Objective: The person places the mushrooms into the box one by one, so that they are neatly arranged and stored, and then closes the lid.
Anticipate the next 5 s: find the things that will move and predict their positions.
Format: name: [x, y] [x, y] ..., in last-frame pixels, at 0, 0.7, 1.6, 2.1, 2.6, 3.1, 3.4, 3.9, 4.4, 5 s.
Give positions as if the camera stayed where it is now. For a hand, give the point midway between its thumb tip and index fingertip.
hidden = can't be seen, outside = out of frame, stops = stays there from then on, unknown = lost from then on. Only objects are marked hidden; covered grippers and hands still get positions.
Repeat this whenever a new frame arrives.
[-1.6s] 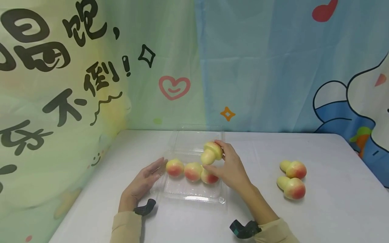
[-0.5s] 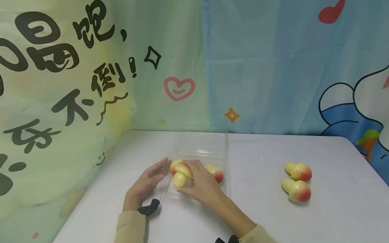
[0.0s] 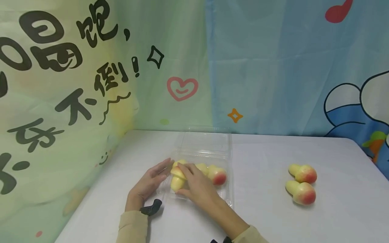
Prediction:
yellow and red toy mushroom: [179, 178] [178, 179] [177, 180] [178, 180] [178, 180] [178, 183] [178, 184] stops
right hand: [182, 175] [181, 177] [185, 175] [185, 176] [186, 176] [186, 181] [186, 181] [188, 181] stops

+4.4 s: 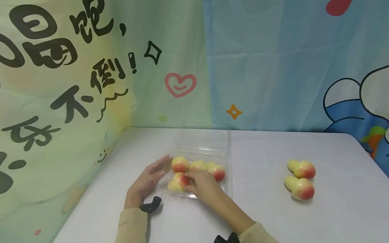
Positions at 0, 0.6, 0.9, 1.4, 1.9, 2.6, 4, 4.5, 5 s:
yellow and red toy mushroom: [300, 188] [300, 188] [300, 188] [300, 188] [299, 187] [297, 187] [270, 185] [263, 176] [262, 174]
right hand: [189, 180] [189, 180] [190, 178] [207, 160] [266, 167] [293, 183] [266, 180] [262, 173] [262, 170]

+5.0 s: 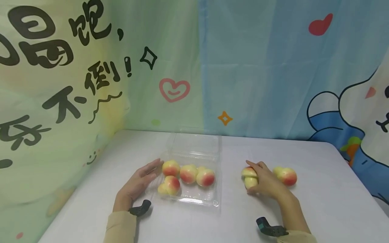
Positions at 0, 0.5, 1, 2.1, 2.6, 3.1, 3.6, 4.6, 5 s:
yellow and red toy mushroom: [250, 178] [249, 176] [244, 174] [241, 167] [233, 167] [221, 172] [212, 177] [193, 181] [188, 181]
right hand: [250, 174] [251, 175] [248, 172] [244, 167] [237, 167] [225, 172] [216, 178] [196, 179] [191, 180]

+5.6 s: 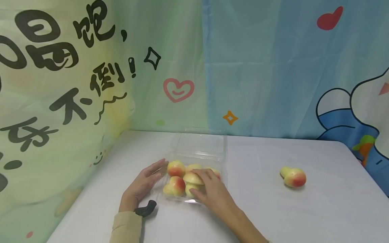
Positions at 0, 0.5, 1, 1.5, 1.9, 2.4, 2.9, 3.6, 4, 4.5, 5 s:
right hand: [196, 179] [197, 180] [196, 182] [196, 184] [197, 185] [198, 185] [199, 185] stops

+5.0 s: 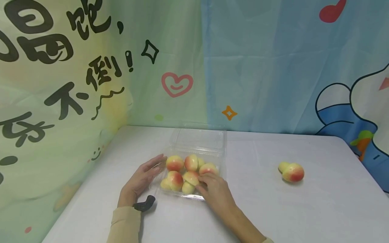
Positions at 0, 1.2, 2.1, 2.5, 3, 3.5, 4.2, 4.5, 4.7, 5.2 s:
right hand: [201, 181] [205, 180] [225, 161] [249, 146] [275, 148] [290, 156] [294, 158] [294, 159] [293, 160] [291, 159]

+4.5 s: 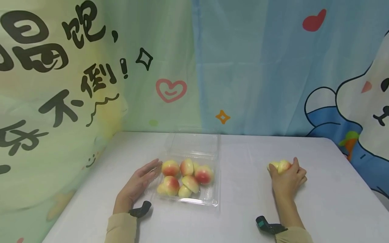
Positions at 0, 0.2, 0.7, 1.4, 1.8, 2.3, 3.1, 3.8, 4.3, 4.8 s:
yellow and red toy mushroom: [281, 167] [280, 166] [279, 166] [276, 165] [273, 163] [271, 162] [269, 160] [264, 154] [256, 152] [246, 154]
right hand: [285, 160] [285, 161] [282, 160] [275, 160] [273, 160] [274, 159] [272, 158] [267, 153] [259, 152] [249, 154]

